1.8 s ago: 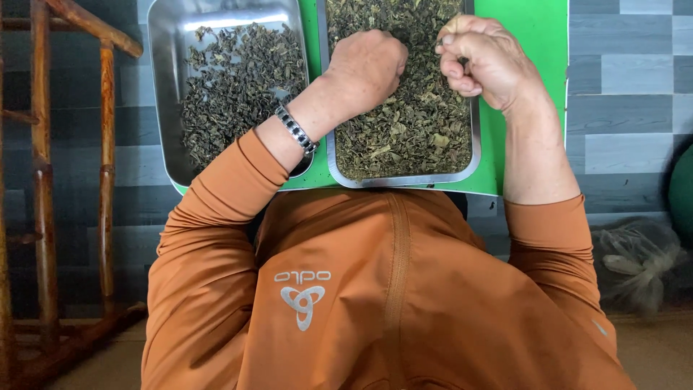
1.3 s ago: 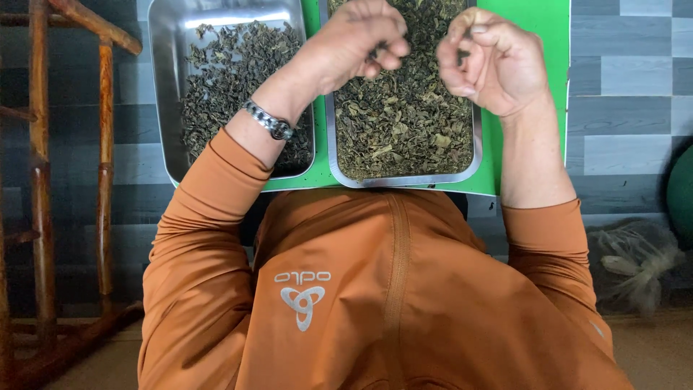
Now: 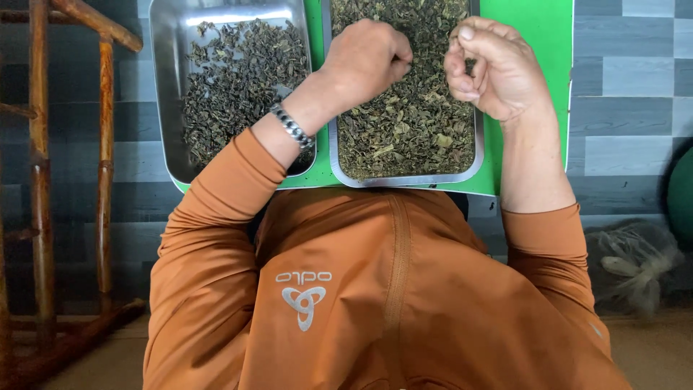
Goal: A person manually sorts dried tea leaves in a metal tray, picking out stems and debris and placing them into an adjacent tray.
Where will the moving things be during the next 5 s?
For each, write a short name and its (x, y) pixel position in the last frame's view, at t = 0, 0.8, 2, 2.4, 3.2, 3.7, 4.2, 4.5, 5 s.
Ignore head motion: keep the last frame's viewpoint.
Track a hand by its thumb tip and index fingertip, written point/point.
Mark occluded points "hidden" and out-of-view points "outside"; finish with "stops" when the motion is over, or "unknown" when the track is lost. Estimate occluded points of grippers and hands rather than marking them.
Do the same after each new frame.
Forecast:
deep steel tray of dark tea leaves: (234, 86) (234, 86) (234, 86) (234, 86) (234, 86) (234, 86) (230, 51) (234, 22) (234, 22)
left hand: (414, 66)/(406, 74) (414, 39)/(397, 54) (387, 31)/(390, 37) (353, 69)/(357, 79) (350, 92)/(351, 83) (372, 71)/(365, 78) (376, 48)/(362, 59) outside/(359, 6) (362, 10)/(361, 22)
right hand: (456, 36)/(458, 45) (408, 81)/(411, 84) (387, 76)/(390, 77) (394, 67)/(401, 78) (421, 79)/(422, 76) (425, 72)/(423, 76) (421, 71)/(421, 77) (436, 63)/(435, 68) (454, 51)/(456, 51)

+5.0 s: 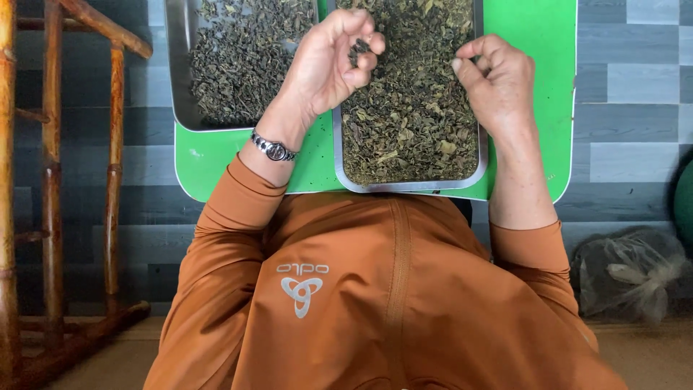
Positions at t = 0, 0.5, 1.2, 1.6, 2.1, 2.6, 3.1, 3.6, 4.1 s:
small handful of dark tea pieces: (358, 51) (247, 45) hidden hidden hidden hidden hidden hidden hidden
left hand: (365, 20)/(364, 32) (224, 10)/(247, 6) (327, 48)/(336, 51) (408, 85)/(401, 91) (403, 94)/(405, 81) (400, 103)/(395, 94) (399, 65)/(391, 71) (392, 71)/(390, 69) (399, 84)/(391, 81)
right hand: (455, 59)/(457, 59) (350, 11)/(317, 34) (428, 45)/(431, 47) (414, 92)/(418, 87) (413, 99)/(413, 82) (442, 58)/(446, 62) (421, 78)/(412, 82) (412, 82)/(419, 87) (419, 71)/(422, 71)

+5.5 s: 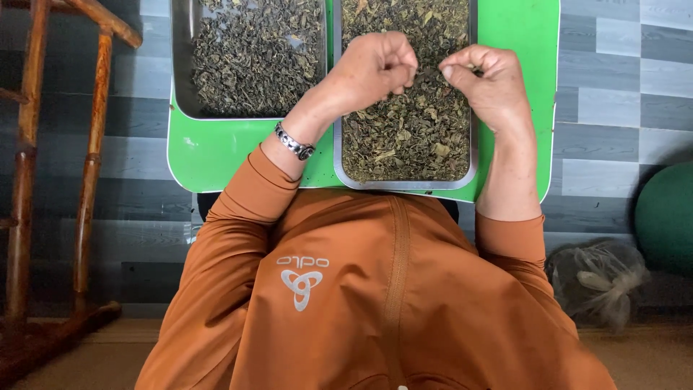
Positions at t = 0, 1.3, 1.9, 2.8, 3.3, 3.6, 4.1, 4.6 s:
left hand: (402, 72)/(409, 81) (384, 82)/(387, 85) (397, 75)/(388, 82) (397, 83)/(393, 93) (396, 50)/(398, 57) (386, 31)/(399, 23) (390, 27)/(401, 22) (385, 80)/(387, 85)
right hand: (442, 69)/(440, 65) (432, 83)/(436, 88) (449, 65)/(455, 63) (429, 102)/(432, 93) (443, 74)/(449, 82) (436, 86)/(434, 80) (377, 106)/(373, 93) (422, 74)/(423, 78)

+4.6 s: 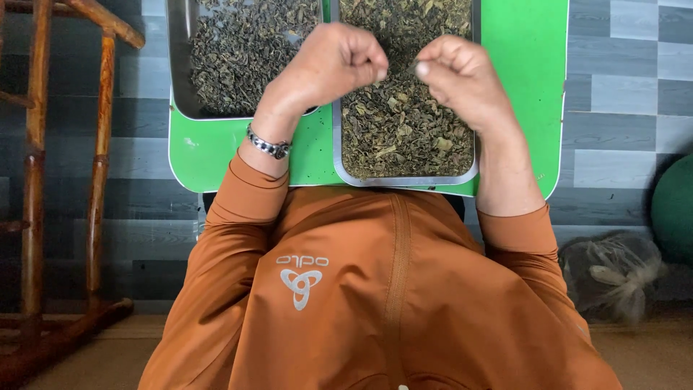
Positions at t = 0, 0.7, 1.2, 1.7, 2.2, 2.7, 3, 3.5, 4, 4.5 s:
small handful of dark tea pieces: hidden (449, 74) (465, 81) (478, 86) hidden hidden hidden (469, 107) (463, 107) (458, 107)
left hand: (383, 72)/(385, 78) (391, 80)/(387, 89) (399, 57)/(400, 65) (403, 87)/(415, 82) (403, 102)/(413, 87) (408, 112)/(415, 92) (416, 84)/(407, 88) (408, 64)/(411, 69) (398, 30)/(416, 54) (427, 104)/(424, 104)
right hand: (421, 65)/(421, 68) (450, 48)/(445, 65) (405, 125)/(401, 112) (434, 87)/(441, 85) (419, 106)/(425, 104) (415, 108)/(422, 93) (430, 89)/(435, 94) (456, 86)/(458, 83) (420, 103)/(424, 107) (456, 88)/(463, 86)

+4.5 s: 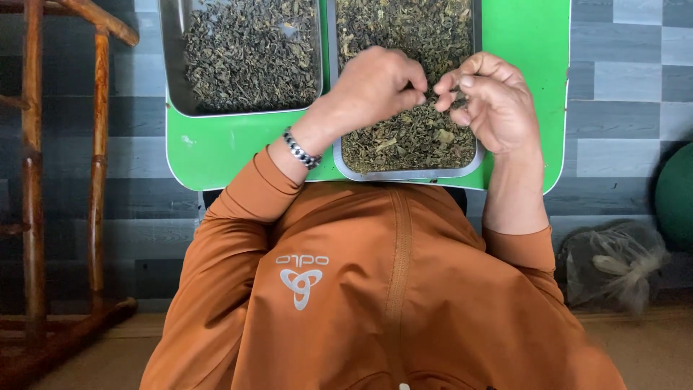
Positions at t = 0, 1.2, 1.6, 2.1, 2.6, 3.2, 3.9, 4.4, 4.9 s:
small handful of dark tea pieces: (459, 101) hidden hidden hidden (467, 101) (467, 97) (465, 93) (479, 94) hidden
left hand: (428, 98)/(425, 98) (409, 77)/(408, 83) (402, 80)/(411, 78) (427, 82)/(416, 69) (420, 71)/(423, 75) (398, 53)/(413, 53) (421, 100)/(427, 97) (413, 89)/(412, 107) (405, 60)/(414, 48)
right hand: (457, 81)/(464, 79) (440, 79)/(444, 86) (429, 95)/(428, 97) (441, 84)/(444, 88) (454, 79)/(459, 77) (422, 97)/(437, 91) (465, 67)/(465, 74) (469, 76)/(472, 71) (431, 94)/(431, 90)

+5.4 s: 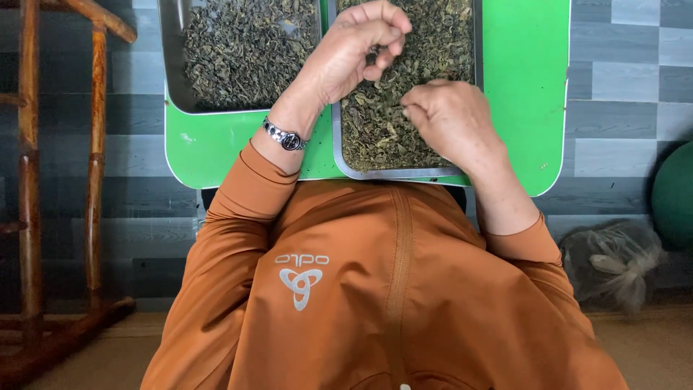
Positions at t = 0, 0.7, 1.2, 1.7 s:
left hand: (398, 39)/(405, 31) (395, 34)/(408, 24) (387, 77)/(385, 80) (365, 112)/(373, 96)
right hand: (401, 105)/(397, 104) (398, 97)/(397, 96) (443, 84)/(439, 91) (433, 97)/(422, 98)

